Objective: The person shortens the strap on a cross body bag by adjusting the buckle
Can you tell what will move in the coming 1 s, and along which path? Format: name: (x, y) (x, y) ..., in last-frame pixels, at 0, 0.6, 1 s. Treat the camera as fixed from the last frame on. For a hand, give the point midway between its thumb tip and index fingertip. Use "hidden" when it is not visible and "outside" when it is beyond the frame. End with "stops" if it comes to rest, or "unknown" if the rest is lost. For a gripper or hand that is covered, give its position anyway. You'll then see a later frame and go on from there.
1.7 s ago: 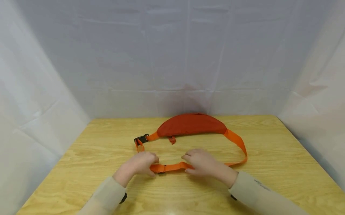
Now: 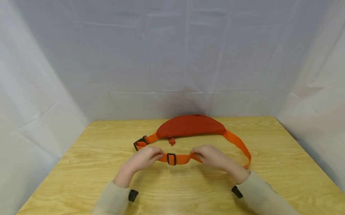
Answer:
left hand: (159, 155) (167, 148) (168, 145)
right hand: (187, 155) (194, 149) (195, 147)

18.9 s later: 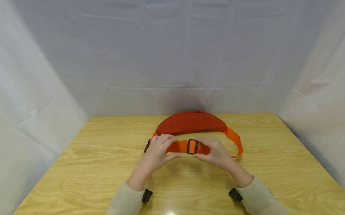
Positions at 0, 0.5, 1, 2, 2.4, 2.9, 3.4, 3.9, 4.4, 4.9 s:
left hand: (175, 147) (182, 152) (181, 151) (181, 150) (181, 151) (180, 150) (183, 153) (180, 151) (182, 152) (183, 153)

